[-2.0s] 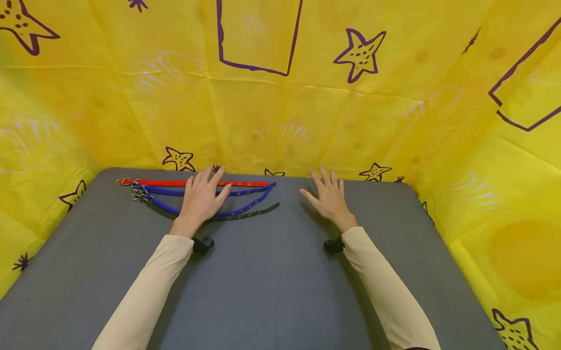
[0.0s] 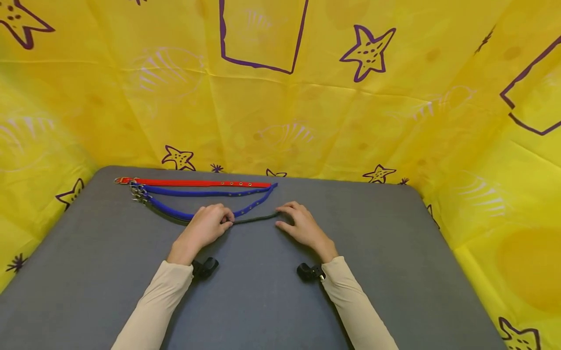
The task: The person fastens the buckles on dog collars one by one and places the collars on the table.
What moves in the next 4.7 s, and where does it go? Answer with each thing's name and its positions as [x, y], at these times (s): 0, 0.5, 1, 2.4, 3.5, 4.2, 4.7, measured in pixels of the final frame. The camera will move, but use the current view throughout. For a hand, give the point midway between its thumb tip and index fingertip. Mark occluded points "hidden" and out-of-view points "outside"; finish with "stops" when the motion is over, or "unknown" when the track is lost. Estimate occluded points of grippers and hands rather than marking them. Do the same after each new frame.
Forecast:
dark green dog collar: [233, 223] [238, 228] [236, 231] [267, 234] [277, 240] [283, 241] [283, 242]
left hand: [228, 225] [233, 229] [227, 233] [208, 235] [218, 224] [232, 206] [239, 205]
right hand: [272, 218] [278, 225] [296, 227] [348, 219] [344, 204] [332, 203] [328, 203]

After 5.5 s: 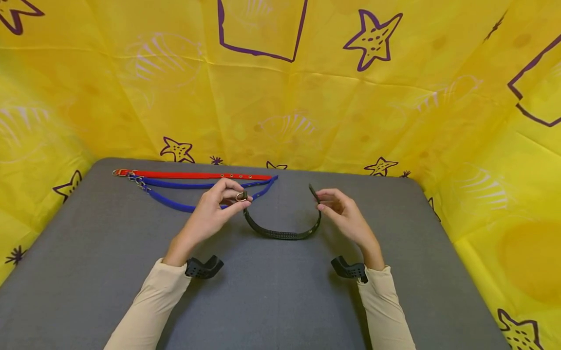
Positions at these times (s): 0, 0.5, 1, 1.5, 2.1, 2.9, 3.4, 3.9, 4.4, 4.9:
dark green dog collar: [282, 235] [282, 245] [280, 245] stops
left hand: [242, 200] [251, 209] [262, 216] [267, 211] [268, 219] [271, 231] [272, 229] [266, 225] [267, 224] [271, 227]
right hand: [314, 202] [307, 204] [295, 213] [288, 218] [284, 222] [282, 227] [280, 225] [282, 226] stops

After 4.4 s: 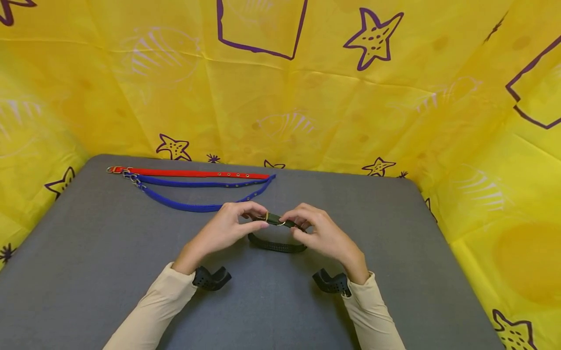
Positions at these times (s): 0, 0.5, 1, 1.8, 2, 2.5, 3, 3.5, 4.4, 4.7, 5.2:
left hand: [265, 223] [268, 227] [268, 223] [258, 219] [265, 224] [263, 223] [257, 230] [258, 233] [263, 232] [258, 227] [261, 226]
right hand: [283, 227] [280, 229] [275, 227] [282, 224] [279, 227] [277, 228] [277, 230] [277, 231] [273, 232] [276, 229] [277, 227]

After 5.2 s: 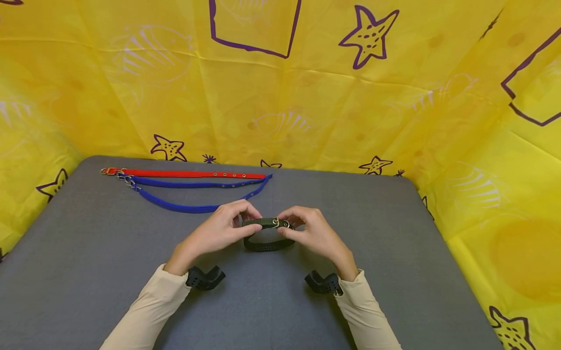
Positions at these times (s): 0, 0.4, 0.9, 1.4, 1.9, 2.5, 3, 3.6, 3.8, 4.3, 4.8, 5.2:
dark green dog collar: [268, 245] [273, 245] [275, 245] [267, 251] [267, 254] [265, 255] [267, 255] [266, 249] [270, 250] [273, 250] [290, 239] [295, 233]
left hand: [258, 227] [257, 231] [263, 229] [266, 228] [268, 228] [268, 228] [268, 229] [264, 220] [266, 223] [257, 226] [226, 214] [214, 210]
right hand: [274, 227] [280, 224] [277, 222] [273, 221] [274, 220] [277, 226] [274, 228] [272, 226] [274, 225] [279, 220] [299, 212] [305, 211]

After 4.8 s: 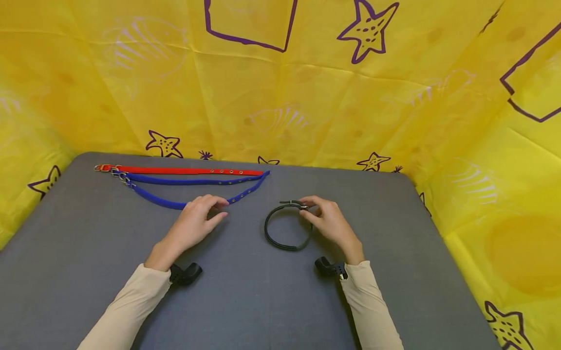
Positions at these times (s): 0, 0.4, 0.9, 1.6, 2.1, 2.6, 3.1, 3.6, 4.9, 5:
dark green dog collar: [288, 237] [292, 231] [312, 225] [322, 223] [334, 217] stops
blue dog collar: [184, 206] [194, 205] [198, 214] [216, 222] [233, 230] [244, 237] [248, 236] [257, 235] [263, 237] [263, 237]
left hand: [223, 211] [211, 208] [210, 213] [232, 220] [247, 230] [256, 239] [246, 232] [225, 214] [195, 201] [195, 200]
right hand: [297, 209] [303, 208] [322, 203] [320, 197] [302, 199] [297, 199] [301, 199] [314, 195] [320, 197] [319, 196]

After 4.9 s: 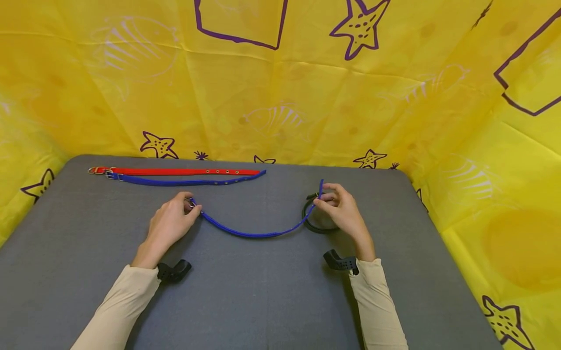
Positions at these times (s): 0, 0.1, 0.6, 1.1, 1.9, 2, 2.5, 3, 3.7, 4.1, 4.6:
blue dog collar: [256, 236] [256, 236] [258, 245] [259, 247] [260, 250] stops
left hand: [190, 202] [190, 200] [198, 196] [211, 195] [225, 203] [227, 205] [237, 214] [243, 221] [245, 228] [248, 229] [243, 228]
right hand: [316, 195] [315, 195] [305, 197] [299, 197] [283, 209] [280, 212] [269, 220] [263, 225] [258, 232] stops

